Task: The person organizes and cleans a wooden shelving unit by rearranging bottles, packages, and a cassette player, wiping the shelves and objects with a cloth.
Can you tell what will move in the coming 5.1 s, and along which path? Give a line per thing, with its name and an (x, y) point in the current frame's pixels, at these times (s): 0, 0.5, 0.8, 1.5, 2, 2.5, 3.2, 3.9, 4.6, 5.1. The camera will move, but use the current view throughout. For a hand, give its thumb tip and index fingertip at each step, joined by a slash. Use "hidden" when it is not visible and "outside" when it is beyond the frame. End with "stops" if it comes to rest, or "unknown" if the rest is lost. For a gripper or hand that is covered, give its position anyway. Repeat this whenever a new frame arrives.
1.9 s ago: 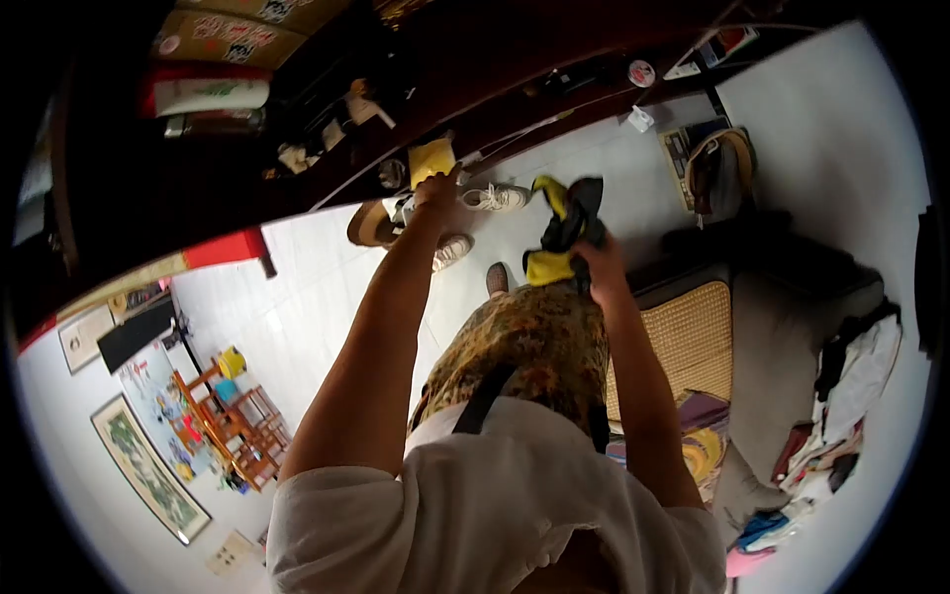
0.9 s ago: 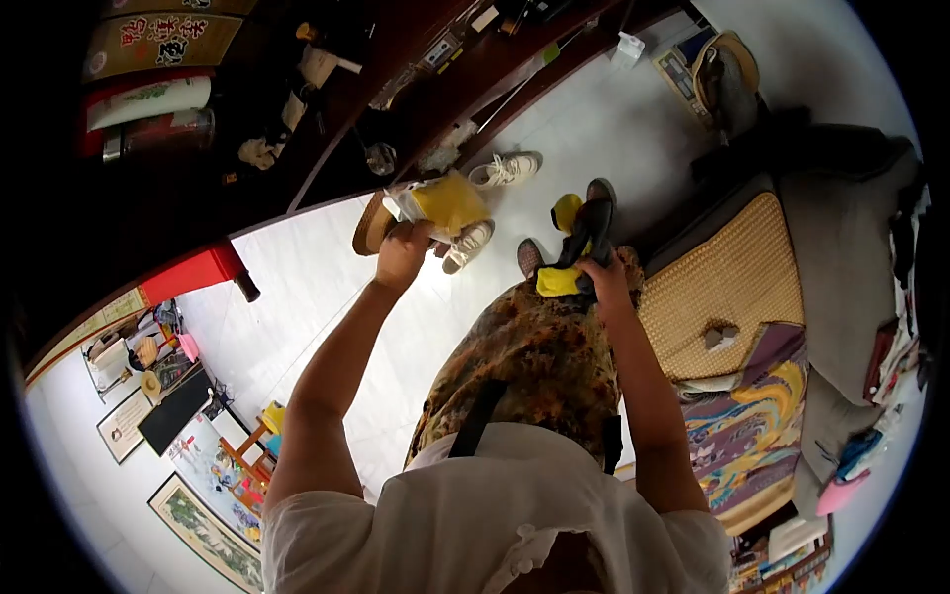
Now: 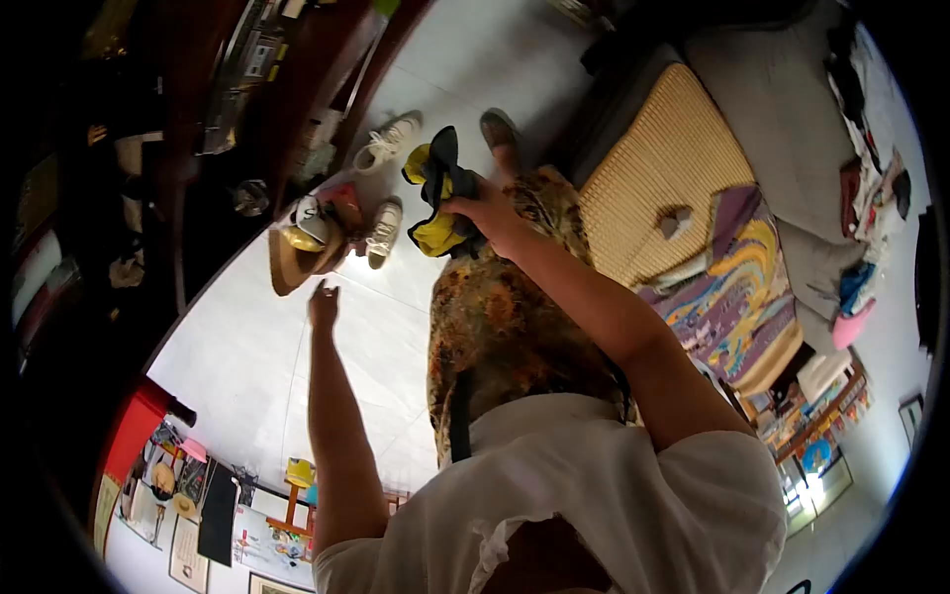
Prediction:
grey and yellow cleaning cloth: (438, 193) (289, 103) (300, 83) outside outside outside (275, 151) (272, 167) (292, 103) (257, 199)
small dark bottle with gold cap: hidden hidden hidden hidden hidden (290, 47) (280, 251) (282, 253) (257, 239) (292, 260)
clear glass ashtray: (251, 198) (251, 198) (251, 198) (251, 198) (251, 198) (251, 198) (251, 198) (251, 198) (256, 221) (291, 247)
left hand: (339, 287)/(324, 279) (359, 184)/(350, 175) (339, 235)/(326, 229) (377, 200)/(364, 196) (317, 9)/(298, 13) (311, 53)/(288, 66) (287, 243)/(283, 254) (285, 248)/(283, 250) (258, 219)/(255, 233) (294, 243)/(293, 250)
right hand: (445, 205)/(446, 185) (323, 140)/(294, 124) (330, 76)/(305, 79) outside outside outside (291, 133)/(265, 144) (284, 153)/(263, 163) (306, 96)/(280, 98) (252, 195)/(241, 204)

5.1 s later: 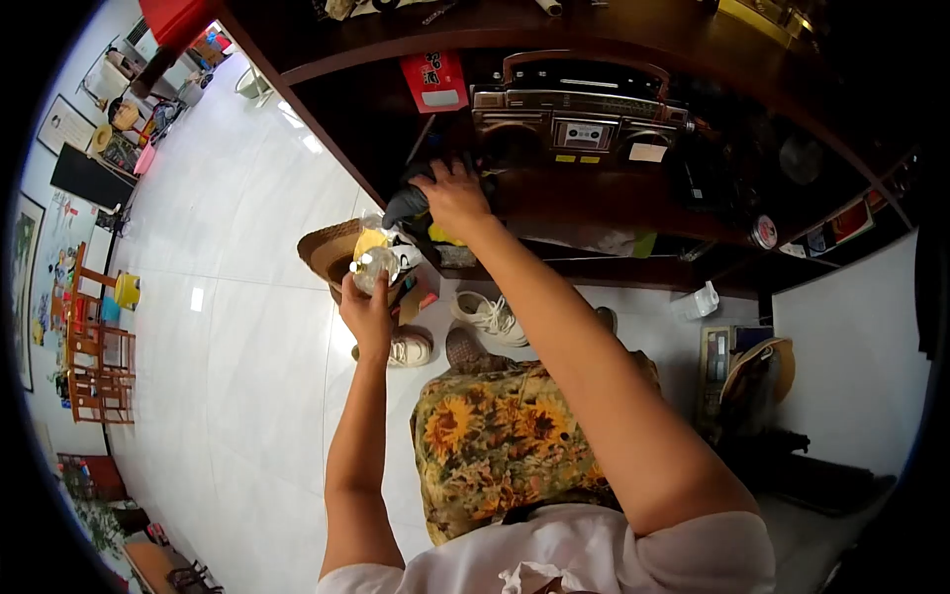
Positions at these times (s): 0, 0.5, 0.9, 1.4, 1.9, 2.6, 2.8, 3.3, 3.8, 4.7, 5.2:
grey and yellow cleaning cloth: (426, 202) (421, 174) (440, 219) (607, 218) (606, 211) (603, 212) (601, 211) (600, 220) (603, 223) (543, 194) (541, 120)
small dark bottle with gold cap: (358, 275) (371, 289) (355, 234) hidden hidden hidden hidden hidden hidden hidden hidden
clear glass ashtray: (376, 269) (394, 280) (377, 227) (409, 174) (402, 168) stops
silver cassette player: (582, 128) (582, 128) (582, 128) (582, 128) (582, 128) (580, 116) (569, 123) (572, 156) (556, 189) (458, 348) (451, 338)
left hand: (381, 273)/(370, 273) (398, 289)/(386, 282) (385, 235)/(368, 230) (422, 174)/(394, 172) (417, 177)/(372, 164) (602, 73)/(569, 48) (594, 75)/(563, 57) (602, 174)/(583, 155) (591, 193)/(538, 195) (460, 380)/(430, 390) (449, 362)/(434, 364)
right hand: (431, 194)/(416, 181) (424, 151)/(413, 139) (458, 216)/(429, 204) (618, 228)/(616, 189) (615, 225)/(610, 187) (613, 227)/(609, 187) (615, 227)/(608, 185) (613, 225)/(607, 194) (618, 227)/(611, 197) (535, 184)/(545, 143) (518, 93)/(542, 70)

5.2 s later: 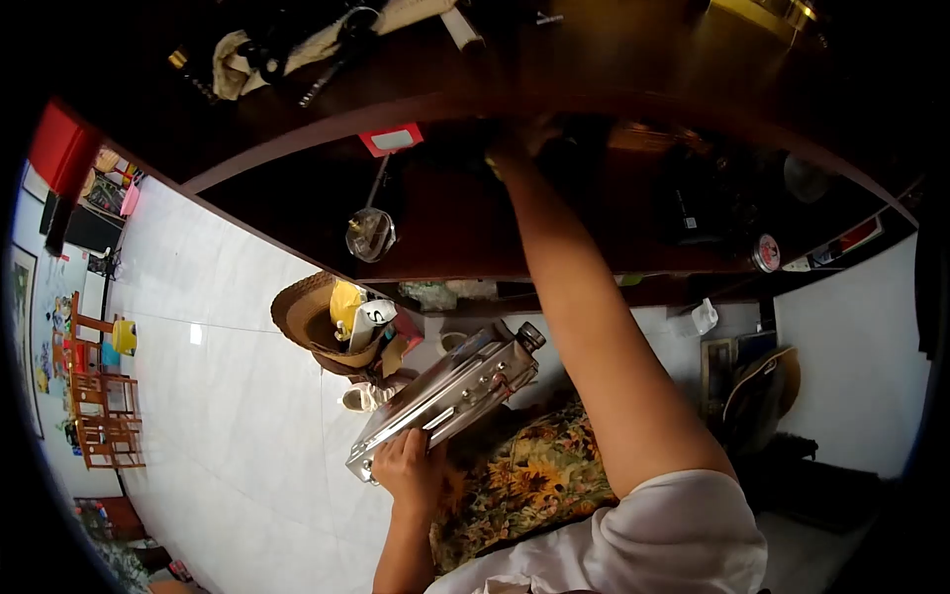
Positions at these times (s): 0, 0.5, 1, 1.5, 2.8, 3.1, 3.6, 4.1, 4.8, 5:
grey and yellow cleaning cloth: (520, 153) (535, 157) (595, 255) (440, 206) (538, 397) (491, 401) (526, 368) (524, 316) (502, 317) (509, 324)
silver cassette player: (442, 399) (451, 401) (454, 405) (451, 405) (456, 422) (507, 424) (597, 329) (572, 269) (546, 228) (539, 214)
left hand: (439, 438)/(423, 445) (443, 440)/(430, 447) (456, 440)/(439, 434) (459, 434)/(444, 428) (429, 472)/(398, 474) (485, 482)/(440, 491) (630, 329)/(566, 333) (606, 199)/(548, 185) (568, 152)/(514, 149) (559, 131)/(508, 125)
right hand: (491, 125)/(516, 96) (524, 136)/(537, 104) (599, 243)/(609, 204) (438, 201)/(428, 173) (556, 403)/(575, 369) (504, 378)/(497, 365) (550, 338)/(523, 346) (545, 295)/(528, 298) (526, 299)/(510, 304) (526, 307)/(512, 311)

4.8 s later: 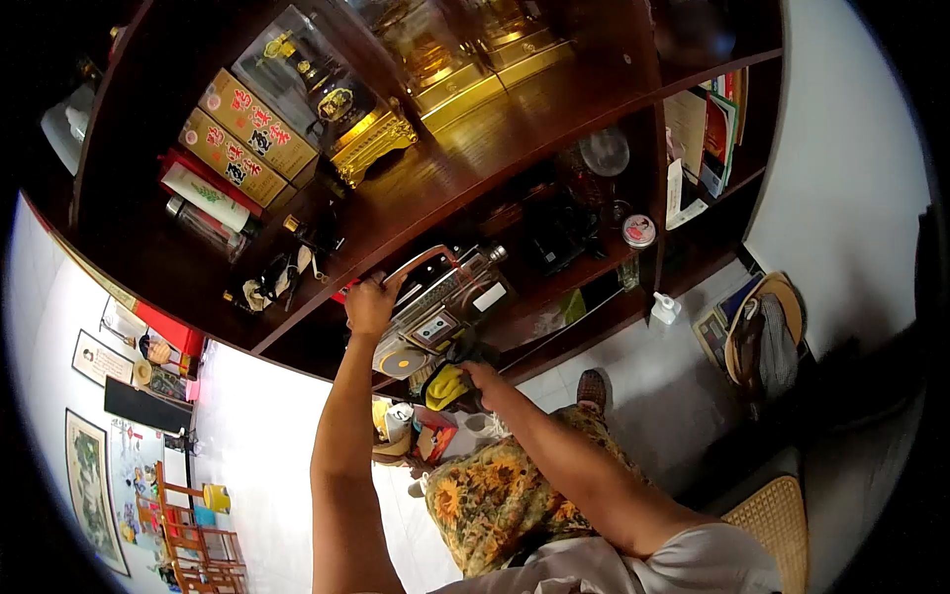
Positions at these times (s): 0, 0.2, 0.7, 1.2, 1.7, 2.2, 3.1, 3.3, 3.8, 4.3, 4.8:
grey and yellow cleaning cloth: (450, 379) (446, 380) (439, 365) (429, 350) (428, 341) (444, 359) (439, 414) (441, 411) (438, 412) (438, 412) (428, 416)
silver cassette player: (435, 316) (431, 310) (428, 304) (426, 291) (424, 279) (413, 288) stops
black electronic box with cord: (558, 236) (558, 236) (558, 236) (558, 236) (558, 236) (558, 236) (557, 244) (554, 247) (548, 268) stops
left hand: (404, 277)/(383, 288) (401, 268)/(380, 277) (394, 256)/(379, 259) (386, 254)/(374, 249) (385, 250)/(370, 239) (439, 356)/(432, 345) (410, 425)/(427, 404) stops
right hand: (460, 362)/(453, 369) (452, 366)/(447, 371) (441, 350)/(436, 352) (438, 332)/(427, 337) (434, 326)/(423, 331) (434, 354)/(433, 347) (547, 252)/(578, 215) (544, 264)/(572, 228) (562, 265)/(617, 243) (554, 280)/(597, 262) (557, 272)/(567, 262)

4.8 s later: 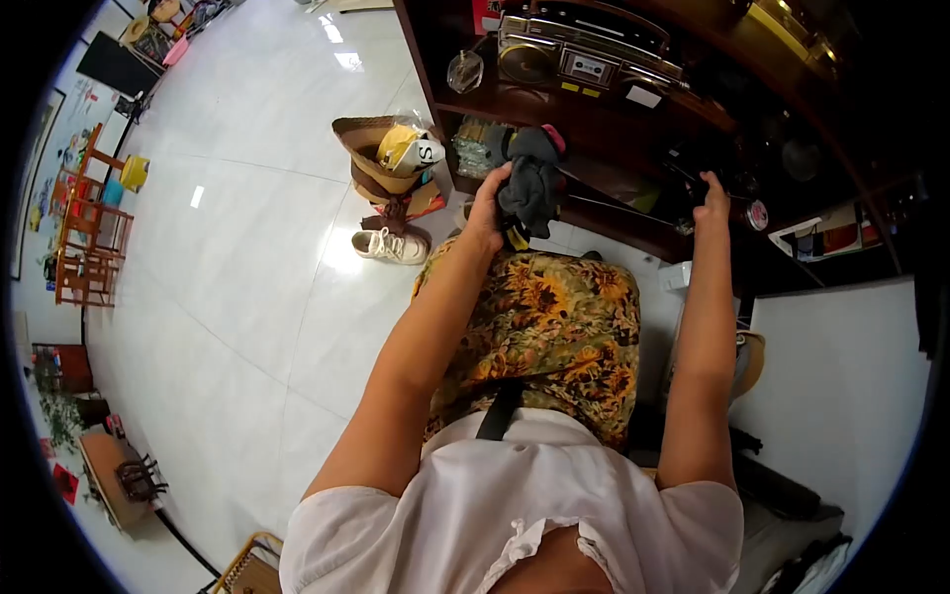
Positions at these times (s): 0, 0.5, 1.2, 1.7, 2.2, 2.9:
grey and yellow cleaning cloth: (528, 175) (525, 181) (527, 187) (526, 215) (538, 159) (525, 170)
black electronic box with cord: (686, 163) (701, 173) (697, 197) (436, 150) (368, 118) (373, 134)
left hand: (506, 165)/(530, 170) (505, 166)/(521, 169) (510, 173)/(539, 170) (504, 175)/(530, 178) (503, 178)/(532, 187) (476, 181)/(511, 176)
right hand: (698, 172)/(703, 174) (711, 166)/(732, 165) (709, 203)/(722, 153) (471, 158)/(444, 100) (373, 117)/(374, 87) (363, 165)/(363, 142)

